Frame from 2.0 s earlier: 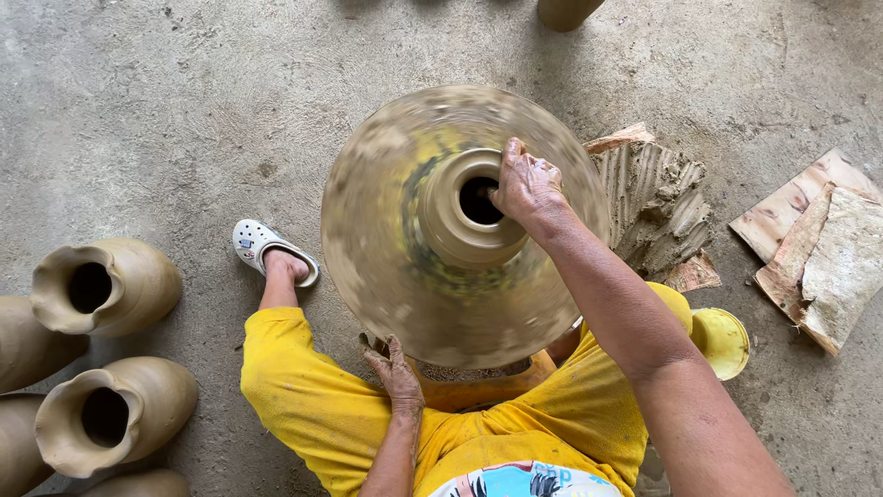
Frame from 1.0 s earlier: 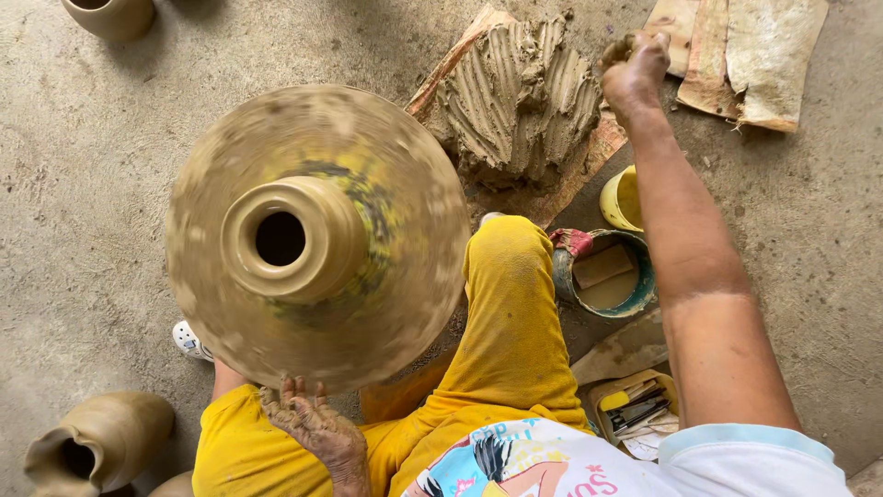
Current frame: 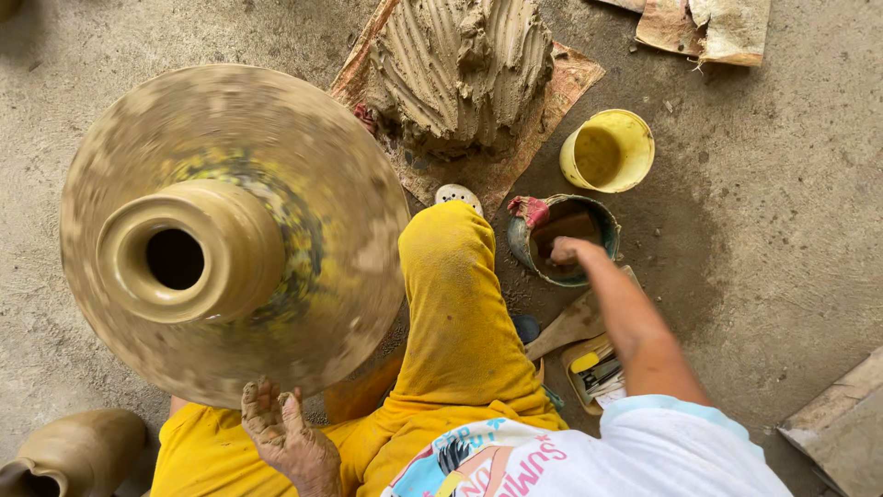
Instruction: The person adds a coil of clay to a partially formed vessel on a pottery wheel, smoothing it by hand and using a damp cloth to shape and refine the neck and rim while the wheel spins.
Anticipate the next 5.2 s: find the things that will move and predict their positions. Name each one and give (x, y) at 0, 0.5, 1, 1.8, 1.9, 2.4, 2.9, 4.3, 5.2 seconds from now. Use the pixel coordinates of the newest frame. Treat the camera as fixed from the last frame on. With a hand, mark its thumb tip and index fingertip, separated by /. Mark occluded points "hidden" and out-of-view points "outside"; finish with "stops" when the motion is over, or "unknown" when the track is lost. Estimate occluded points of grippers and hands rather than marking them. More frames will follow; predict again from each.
left hand: (289, 401)/(254, 388) (295, 398)/(266, 381) (297, 388)/(272, 371) (291, 395)/(268, 377) (293, 394)/(271, 376) (297, 390)/(276, 370) (299, 383)/(279, 365) (343, 347)/(319, 312) (302, 378)/(277, 353)
right hand: (554, 264)/(564, 268) (546, 254)/(554, 241) (581, 292)/(578, 269) (544, 238)/(547, 232) (543, 237)/(548, 231) (537, 246)/(548, 242) (550, 305)/(557, 282) (535, 256)/(528, 244) (532, 240)/(534, 254)

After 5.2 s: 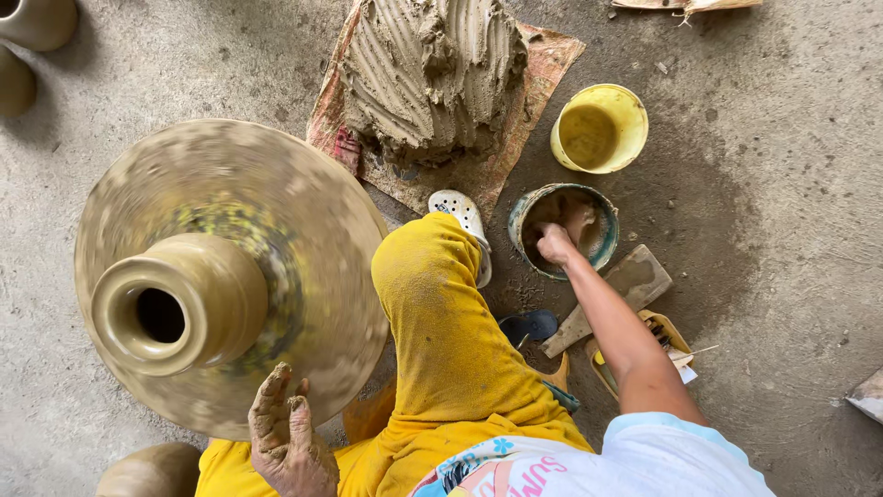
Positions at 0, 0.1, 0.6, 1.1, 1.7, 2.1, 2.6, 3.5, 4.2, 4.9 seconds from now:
round pottery wheel: (232, 279) (232, 279) (232, 279) (232, 279) (232, 279) (232, 279) (232, 279) (232, 279) (338, 230) (241, 265)
wet clay vessel: (179, 304) (179, 304) (179, 304) (179, 304) (179, 304) (179, 304) (179, 304) (179, 304) (179, 304) (185, 286)
small red cloth: hidden hidden (585, 202) (595, 214) (625, 226) (622, 222) (584, 242) (537, 57) hidden hidden
long red wooden slat: hidden hidden hidden hidden hidden hidden hidden hidden outside (174, 140)
left hand: (299, 399)/(273, 378) (297, 402)/(271, 381) (314, 370)/(287, 335) (571, 246)/(583, 211) (618, 238)/(635, 219) (630, 238)/(632, 217) (578, 245)/(592, 238) (545, 72)/(547, 34) (227, 333)/(205, 335) (203, 301)/(117, 307)
right hand: (539, 224)/(543, 238) (537, 225)/(540, 237) (582, 186)/(576, 200) (582, 223)/(599, 188) (563, 257)/(558, 251) (558, 241)/(549, 220) (554, 259)/(544, 251) (549, 168)/(548, 155) outside unknown

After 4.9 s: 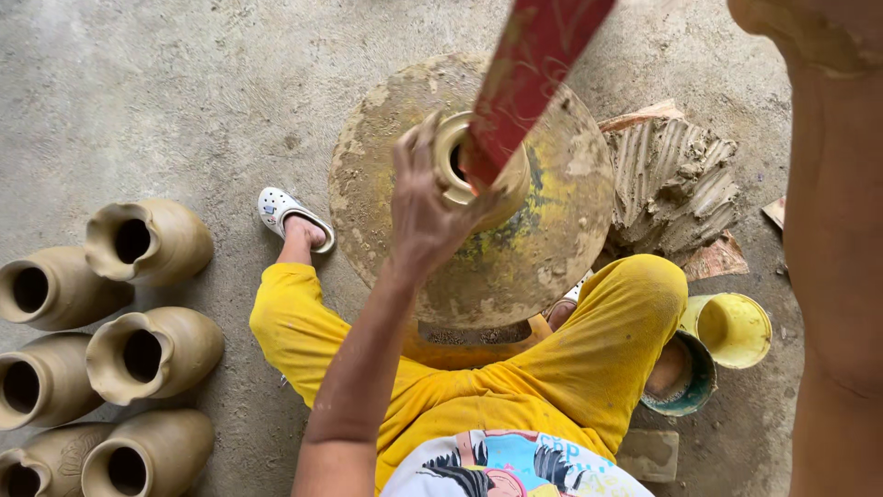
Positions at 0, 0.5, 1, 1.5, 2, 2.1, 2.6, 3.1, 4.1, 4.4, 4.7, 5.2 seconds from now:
long red wooden slat: (621, 109) (498, 82) (514, 112) (481, 118) (490, 105) (492, 106) (494, 104) (498, 103) stops
left hand: (494, 195)/(437, 141) (491, 162)/(445, 102) (364, 179)/(309, 154) (377, 233)/(338, 231) (347, 198)/(325, 193) (356, 215)/(326, 215) (381, 250)/(341, 251) (419, 292)/(388, 296) (419, 283)/(383, 287) (411, 291)/(363, 300) (416, 294)/(367, 295) (415, 296)/(370, 296)

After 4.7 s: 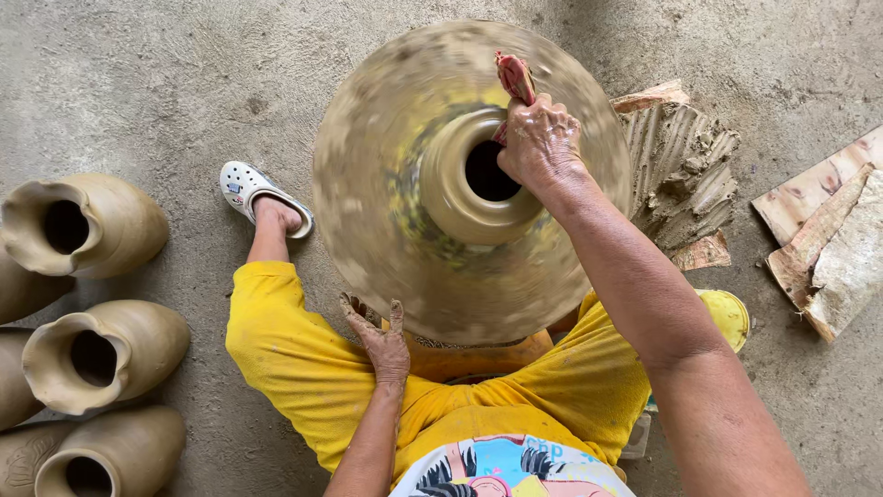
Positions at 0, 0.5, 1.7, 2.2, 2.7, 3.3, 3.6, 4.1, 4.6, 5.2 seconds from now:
left hand: (401, 302)/(343, 298) (400, 303)/(347, 299) (397, 291)/(361, 286) (310, 183)/(295, 181) (308, 200)/(271, 192) (399, 322)/(370, 316) (398, 322)/(360, 310) (341, 218)/(292, 206) (389, 291)/(367, 295) (327, 218)/(300, 209)
right hand: (514, 151)/(523, 124) (514, 151)/(524, 120) (514, 144)/(523, 120) (514, 141)/(522, 121) (513, 146)/(520, 125) (512, 142)/(518, 123) (510, 141)/(519, 122) (507, 136)/(518, 119) stops

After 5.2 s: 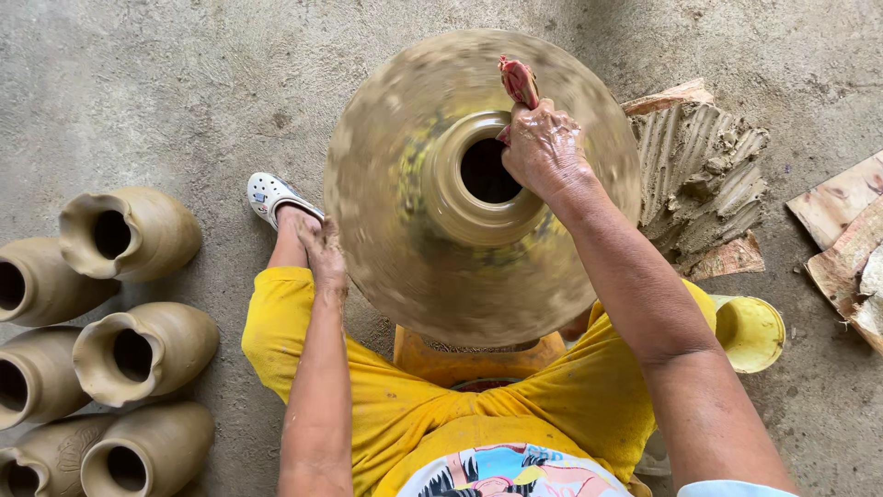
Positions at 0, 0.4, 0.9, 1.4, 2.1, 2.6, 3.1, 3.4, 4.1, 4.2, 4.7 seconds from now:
left hand: (337, 226)/(313, 218) (333, 255)/(317, 253) (335, 262)/(313, 253) (394, 300)/(364, 307) (321, 236)/(306, 235) (403, 299)/(380, 299) (369, 279)/(342, 275) (315, 216)/(294, 221) (446, 315)/(448, 304) (389, 228)/(386, 215) (408, 309)/(376, 312)

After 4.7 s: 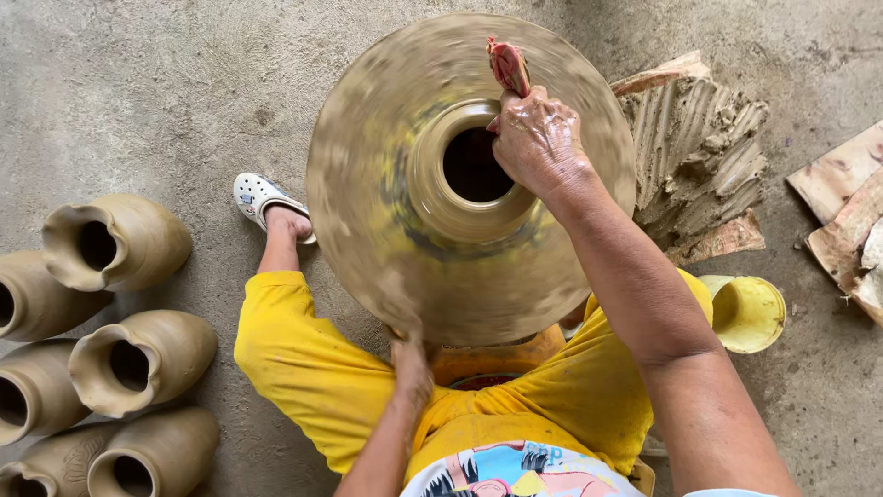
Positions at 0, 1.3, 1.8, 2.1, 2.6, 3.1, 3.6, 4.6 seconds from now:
left hand: (408, 311)/(376, 314) (410, 308)/(386, 304) (374, 274)/(322, 274) (295, 167)/(272, 161) (420, 321)/(394, 316) (296, 160)/(262, 152) (418, 323)/(395, 323) (419, 325)/(403, 319)

